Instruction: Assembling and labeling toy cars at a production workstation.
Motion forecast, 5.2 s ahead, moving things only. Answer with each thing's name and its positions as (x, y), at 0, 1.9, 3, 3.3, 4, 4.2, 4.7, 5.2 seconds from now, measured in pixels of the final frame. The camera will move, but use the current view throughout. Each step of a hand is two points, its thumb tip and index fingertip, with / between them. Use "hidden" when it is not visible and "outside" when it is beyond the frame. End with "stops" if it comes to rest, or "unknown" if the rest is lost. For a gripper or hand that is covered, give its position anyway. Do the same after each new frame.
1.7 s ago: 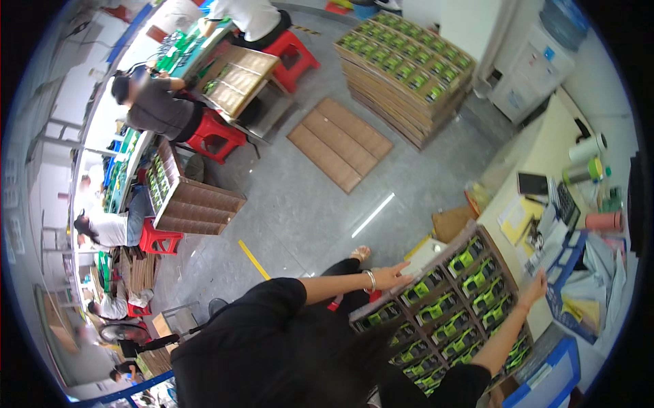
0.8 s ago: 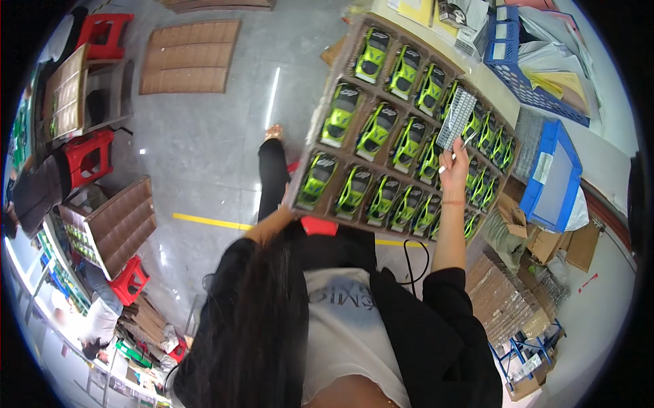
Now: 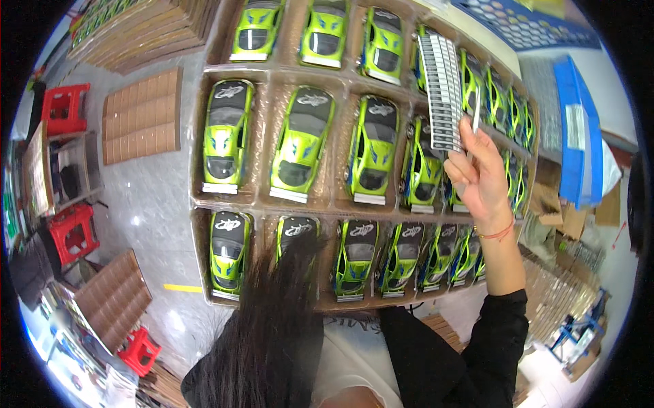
sticker label sheet: (441, 92) (401, 278) stops
metal tweezers: (476, 110) (443, 335) (432, 318) (453, 310) (446, 278) (445, 276) (478, 324) (465, 333)
green toy car: (257, 29) hidden (422, 298) (436, 292) (434, 289) (433, 287) (434, 297) (430, 304)
left hand: (300, 203)/(305, 187) (257, 20)/(246, 5) (464, 312)/(472, 298) (450, 305)/(454, 288) (444, 305)/(462, 283) (444, 303)/(461, 282) (420, 301)/(451, 292) (418, 306)/(450, 302)
right hand: (469, 128)/(459, 129) (426, 362)/(478, 273) (422, 318)/(427, 279) (469, 315)/(434, 283) (442, 265)/(425, 262) (441, 263)/(424, 259) (498, 329)/(477, 320) (483, 338)/(465, 325)

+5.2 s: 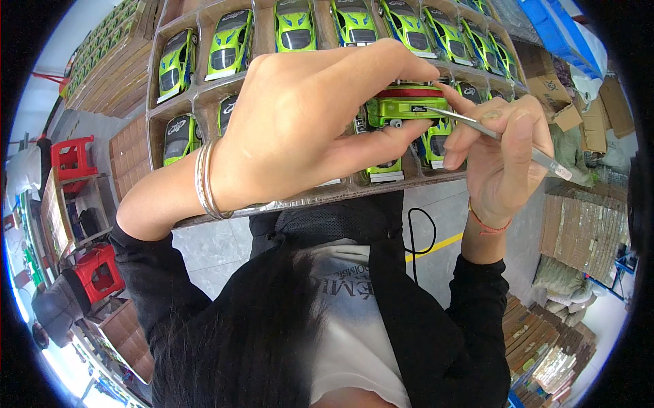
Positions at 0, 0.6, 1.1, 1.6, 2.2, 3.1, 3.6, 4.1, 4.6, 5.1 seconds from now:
metal tweezers: (499, 137) (496, 133) (497, 126) (519, 124) (450, 135) (449, 132) (446, 128) (500, 139) (494, 135) (492, 135)
green toy car: (406, 104) (406, 102) (425, 90) outside hidden hidden hidden hidden outside outside
green toy car: hidden hidden hidden hidden outside (301, 1) (395, 71) (393, 71) (401, 100) (405, 99)
left hand: (395, 123)/(424, 72) (392, 121)/(419, 70) (384, 117)/(403, 97) outside outside unknown
right hand: (533, 122)/(490, 125) (525, 118)/(490, 119) (523, 102)/(486, 113) (542, 111)/(513, 108) (442, 114)/(419, 129) (427, 103)/(408, 122) (428, 101)/(410, 118) (526, 127)/(489, 127) (531, 120)/(489, 124) (526, 116)/(483, 121)

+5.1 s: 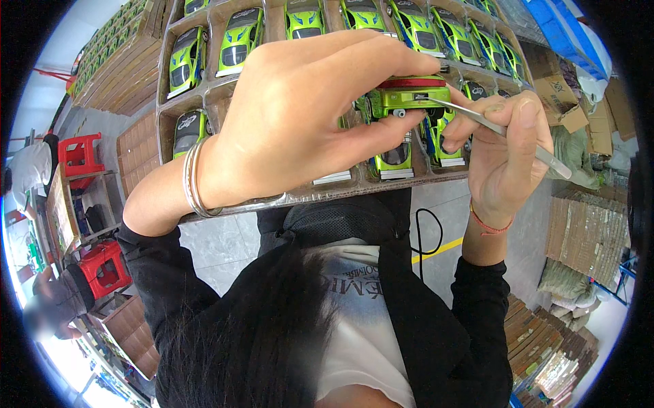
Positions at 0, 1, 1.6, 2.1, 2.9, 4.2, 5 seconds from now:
metal tweezers: (501, 131) (509, 118) (472, 127) (469, 125) (457, 125) (453, 114) (452, 115)
green toy car: (416, 94) (424, 92) outside hidden hidden hidden hidden
green toy car: outside outside outside outside hidden (393, 69) (389, 76)
right hand: (533, 112)/(492, 116) (539, 101)/(497, 106) (468, 102)/(442, 115) (467, 101)/(442, 114) (442, 100)/(423, 117) (435, 87)/(416, 106) (437, 89)/(418, 105)

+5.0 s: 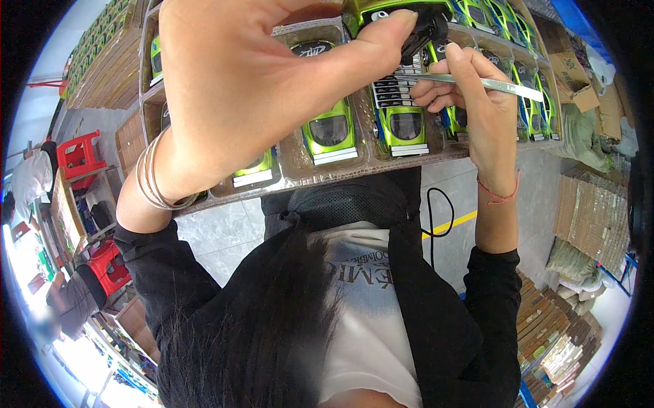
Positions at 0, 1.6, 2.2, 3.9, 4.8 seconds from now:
metal tweezers: (470, 82) (534, 108) (536, 108) (475, 92) (475, 90)
green toy car: (401, 22) (424, 57) (446, 46) hidden hidden
left hand: (400, 29)/outside (394, 80)/(440, 21) (389, 88)/(411, 64) unknown
right hand: (453, 51)/(430, 70) (568, 84)/(523, 91) (566, 79)/(519, 87) (459, 61)/(436, 84) (459, 56)/(436, 78)

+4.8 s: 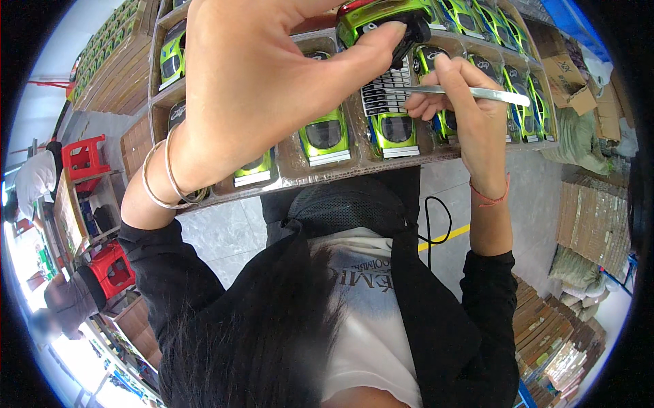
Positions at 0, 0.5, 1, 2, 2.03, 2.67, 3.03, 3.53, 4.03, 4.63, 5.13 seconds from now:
metal tweezers: (460, 92) (473, 101) (512, 97) (518, 110) (518, 110) (486, 105) (491, 109) (492, 103) (470, 110) (453, 107) (505, 124)
green toy car: (386, 24) (393, 30) (404, 69) (413, 85) (414, 85) outside hidden hidden hidden hidden hidden
green toy car: hidden hidden hidden hidden hidden outside outside hidden hidden (387, 28) (404, 64)
left hand: (388, 43)/outside (390, 61)/outside (391, 89)/(433, 32) (392, 102)/(415, 77) (391, 101)/(414, 79) outside outside outside unknown
right hand: (443, 61)/(423, 83) (484, 77)/(456, 90) (558, 76)/(509, 89) (550, 87)/(510, 98) (550, 87)/(510, 98) (479, 79)/(459, 92) (478, 84)/(458, 95) (484, 77)/(462, 88) (454, 78)/(429, 101) (431, 78)/(417, 100) (549, 111)/(508, 117)

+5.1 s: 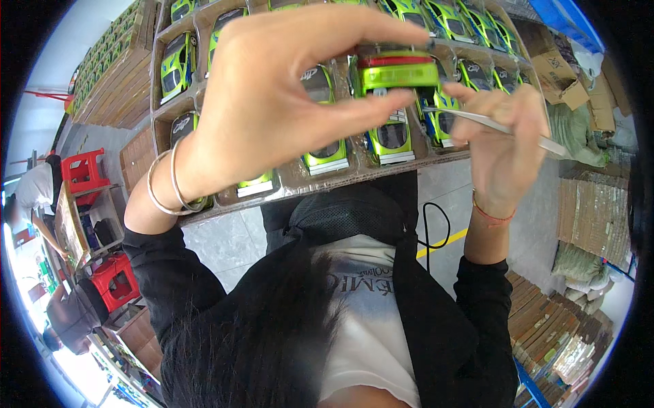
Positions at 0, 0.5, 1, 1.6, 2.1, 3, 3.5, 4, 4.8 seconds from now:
metal tweezers: (495, 124) (503, 121) (501, 118) (503, 119) (548, 117) (474, 128) (481, 132) (469, 113) (448, 109)
green toy car: (396, 73) (401, 88) (401, 85) (401, 87) (415, 43) hidden hidden hidden hidden
green toy car: outside outside outside outside outside outside outside (355, 32) (379, 44)
left hand: (382, 96)/(406, 35) (388, 105)/(417, 53) (385, 104)/(409, 50) (388, 102)/(407, 70) (398, 67)/(413, 37) outside outside (304, 32)/outside (384, 65)/(399, 6)
right hand: (536, 109)/(497, 118) (543, 91)/(497, 109) (541, 93)/(497, 108) (542, 93)/(494, 105) (581, 121)/(537, 108) (470, 101)/(450, 111) (467, 104)/(449, 113) (452, 81)/(425, 105) (425, 80)/(408, 104)

